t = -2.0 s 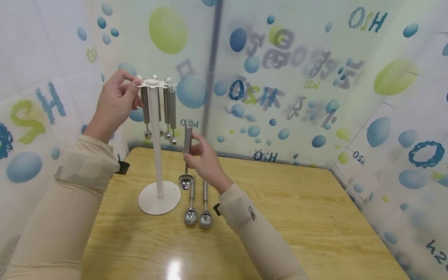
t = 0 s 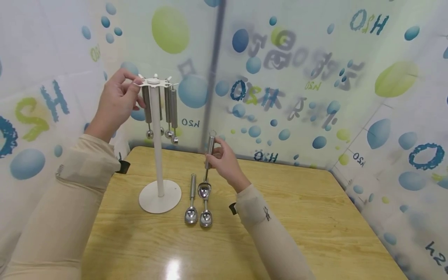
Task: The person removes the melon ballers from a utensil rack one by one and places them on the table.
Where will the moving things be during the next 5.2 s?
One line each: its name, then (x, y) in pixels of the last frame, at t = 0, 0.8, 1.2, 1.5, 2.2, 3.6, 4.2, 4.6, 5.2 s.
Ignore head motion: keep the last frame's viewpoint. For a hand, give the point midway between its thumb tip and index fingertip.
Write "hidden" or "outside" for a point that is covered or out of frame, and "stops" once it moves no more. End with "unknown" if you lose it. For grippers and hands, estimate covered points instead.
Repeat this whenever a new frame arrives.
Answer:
large steel scoop: (208, 166) (219, 177) (225, 185) (225, 192) (220, 199) (216, 198) (216, 199) (214, 204) (214, 204)
right hand: (206, 146) (214, 157) (216, 166) (217, 174) (216, 184) (215, 190) (217, 189) (220, 177) (204, 148)

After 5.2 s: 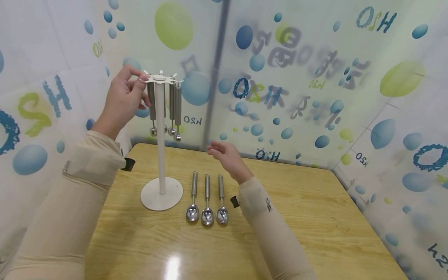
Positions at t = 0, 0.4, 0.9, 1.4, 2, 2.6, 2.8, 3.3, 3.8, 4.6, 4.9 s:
small steel melon baller: (178, 114) (178, 114) (178, 114) (179, 113) (180, 114) (178, 114) (177, 115) (172, 116) (167, 117) (164, 117) (161, 119)
left hand: (144, 78) (145, 78) (145, 78) (146, 78) (145, 78) (143, 78) (143, 78) (143, 76) (137, 66) (135, 72) (140, 70)
right hand: (206, 146) (196, 132) (184, 118) (176, 105) (174, 106) (172, 107) (172, 107) (166, 110) (165, 110) (159, 113) (155, 113)

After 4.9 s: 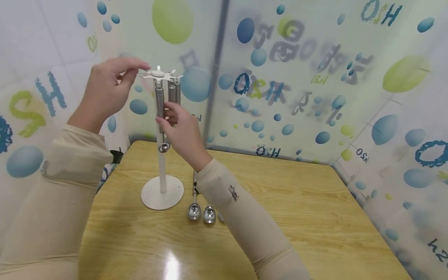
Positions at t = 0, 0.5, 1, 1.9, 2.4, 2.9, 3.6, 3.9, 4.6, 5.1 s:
small steel melon baller: (161, 117) (161, 118) (161, 118) (171, 122) (195, 130) (216, 142) (242, 157) (247, 161) (248, 166) (247, 169)
left hand: (139, 67) (145, 68) (146, 71) (141, 71) (142, 72) (143, 74) (143, 74) (144, 75) (145, 74) (142, 71)
right hand: (155, 111) (154, 111) (154, 112) (163, 115) (188, 121) (209, 134) (235, 150) (240, 154) (242, 159) (240, 162)

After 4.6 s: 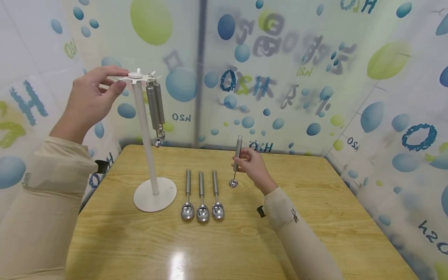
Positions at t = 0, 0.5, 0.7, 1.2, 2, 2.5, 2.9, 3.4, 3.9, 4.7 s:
small steel melon baller: (237, 163) (233, 164) (229, 168) (227, 179) (225, 188) (222, 188) (220, 189) (219, 197) stops
right hand: (232, 156) (230, 159) (229, 162) (229, 171) (228, 183) (227, 185) (227, 186) (228, 176) (194, 141) (153, 107)

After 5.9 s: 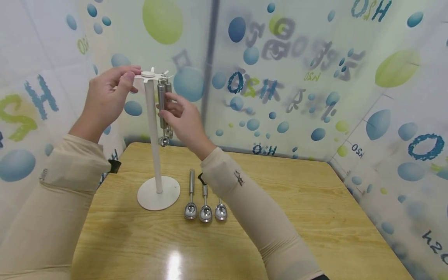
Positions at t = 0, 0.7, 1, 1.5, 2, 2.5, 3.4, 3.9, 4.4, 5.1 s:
small steel melon baller: (162, 114) (166, 115) (169, 116) (180, 124) (200, 131) (218, 140) (243, 160) (251, 171) (255, 180) (253, 189)
right hand: (157, 102) (160, 102) (163, 104) (174, 113) (195, 119) (213, 129) (240, 150) (248, 160) (251, 168) (248, 177)

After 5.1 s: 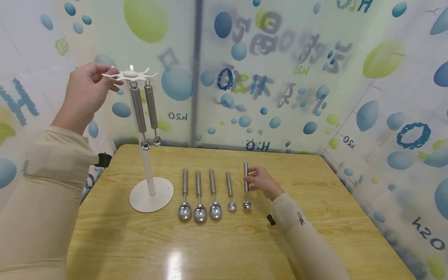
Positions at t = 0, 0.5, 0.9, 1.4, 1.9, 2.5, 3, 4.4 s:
small steel melon baller: (246, 186) (244, 187) (243, 190) (242, 191) (241, 191) (242, 192) (242, 192) (241, 207)
left hand: (115, 70) (115, 70) (116, 70) (116, 71) (110, 67) (97, 59) (110, 69) (113, 75)
right hand: (242, 175) (240, 177) (238, 179) (237, 182) (235, 184) (236, 183) (239, 182) (182, 129)

